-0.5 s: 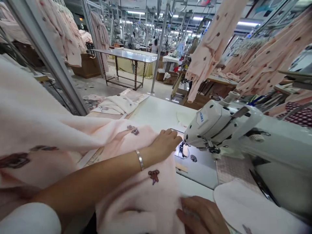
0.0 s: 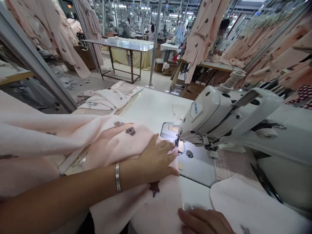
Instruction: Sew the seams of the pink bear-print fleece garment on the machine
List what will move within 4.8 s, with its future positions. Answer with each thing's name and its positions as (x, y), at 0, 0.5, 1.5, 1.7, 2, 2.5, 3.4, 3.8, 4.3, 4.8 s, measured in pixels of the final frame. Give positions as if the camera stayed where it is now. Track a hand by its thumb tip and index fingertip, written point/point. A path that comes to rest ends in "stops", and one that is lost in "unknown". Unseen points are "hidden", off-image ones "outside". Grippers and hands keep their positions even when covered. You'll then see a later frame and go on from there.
pink bear-print fleece garment: (122, 146) (131, 141) (133, 134) (137, 122) (135, 117) (119, 146) (102, 149) (103, 145) (94, 156) (89, 145)
left hand: (180, 173)/(178, 152) (178, 164)/(176, 154) (173, 167)/(174, 156) (174, 152)/(173, 144) (175, 143)/(175, 132) (168, 167)/(161, 162) (150, 200)/(161, 209) outside (158, 210)/(161, 204) (153, 168)/(159, 175)

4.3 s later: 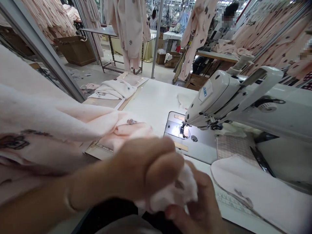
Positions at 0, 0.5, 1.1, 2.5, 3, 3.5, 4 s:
pink bear-print fleece garment: (119, 130) (112, 123) (110, 130) (143, 153) (140, 149) (131, 152) (139, 155)
left hand: (181, 161)/(181, 161) (170, 139)/(176, 145) (166, 168)/(166, 172) (167, 122)/(173, 126) (178, 106)/(181, 108) (168, 120)/(168, 124) (173, 129)/(174, 131)
right hand: (180, 203)/(185, 172) (170, 170)/(174, 181) (175, 188)/(185, 151) (193, 182)/(193, 161) (170, 177)/(193, 151) unknown

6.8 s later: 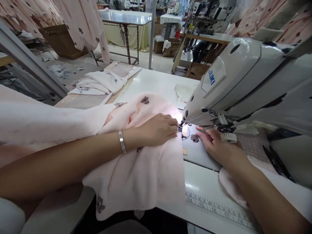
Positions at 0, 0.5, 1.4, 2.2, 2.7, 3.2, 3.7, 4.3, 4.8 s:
pink bear-print fleece garment: (134, 120) (133, 117) (136, 105) (135, 112) (135, 114) (137, 110) (138, 106) stops
left hand: (178, 134)/(176, 134) (173, 128)/(176, 125) (177, 107)/(181, 104) (169, 144)/(168, 146) (167, 148)/(165, 151) (172, 142)/(174, 136) (176, 135)/(178, 127) (177, 138)/(173, 142) (177, 137)/(173, 142)
right hand: (198, 134)/(199, 130) (188, 160)/(180, 148) unknown

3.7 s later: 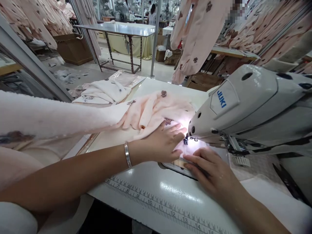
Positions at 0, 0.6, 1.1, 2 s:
pink bear-print fleece garment: (141, 117) (141, 117) (142, 116) (138, 128)
left hand: (181, 150)/(183, 141) (182, 153)/(178, 157) (182, 153)/(178, 157) (188, 183)/(177, 160)
right hand: (190, 163)/(183, 156) (189, 167)/(182, 159) (205, 153)/(198, 148) (192, 168)/(185, 164)

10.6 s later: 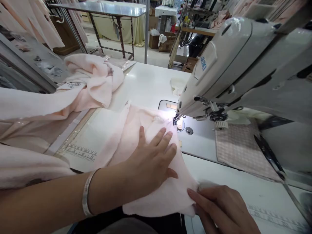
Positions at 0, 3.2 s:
pink bear-print fleece garment: (83, 94) (108, 159)
left hand: (180, 171)/(176, 147) (118, 129)/(114, 103)
right hand: (200, 202)/(190, 190) (244, 210)/(266, 199)

